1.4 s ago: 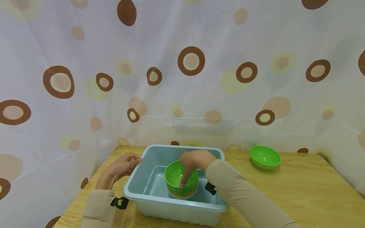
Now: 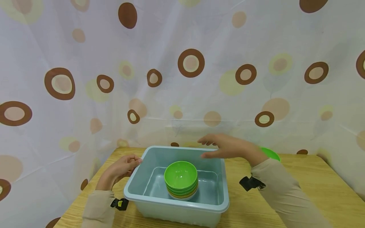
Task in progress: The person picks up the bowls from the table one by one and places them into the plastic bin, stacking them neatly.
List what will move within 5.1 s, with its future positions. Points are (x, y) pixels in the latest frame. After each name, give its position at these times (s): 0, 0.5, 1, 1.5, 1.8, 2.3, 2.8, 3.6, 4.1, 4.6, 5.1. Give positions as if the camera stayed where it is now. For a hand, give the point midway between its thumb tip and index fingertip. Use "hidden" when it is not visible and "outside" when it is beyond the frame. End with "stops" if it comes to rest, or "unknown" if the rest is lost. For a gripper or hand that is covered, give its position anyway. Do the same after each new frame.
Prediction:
right hand: (204, 148) (225, 138) (243, 137) (255, 138) (259, 141) (261, 148) (261, 153) (260, 154) (261, 155) (264, 156) (262, 153)

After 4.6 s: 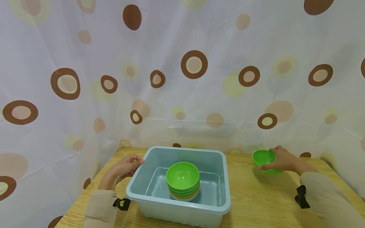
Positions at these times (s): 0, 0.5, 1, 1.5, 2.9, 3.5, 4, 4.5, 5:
green plastic bowl: (268, 161) (267, 159) (259, 153) (251, 147) (204, 148) (182, 159) (179, 168) (179, 172) (180, 175)
right hand: (266, 158) (264, 155) (257, 149) (249, 143) (206, 146) (185, 157) (181, 164) (180, 169) (181, 172)

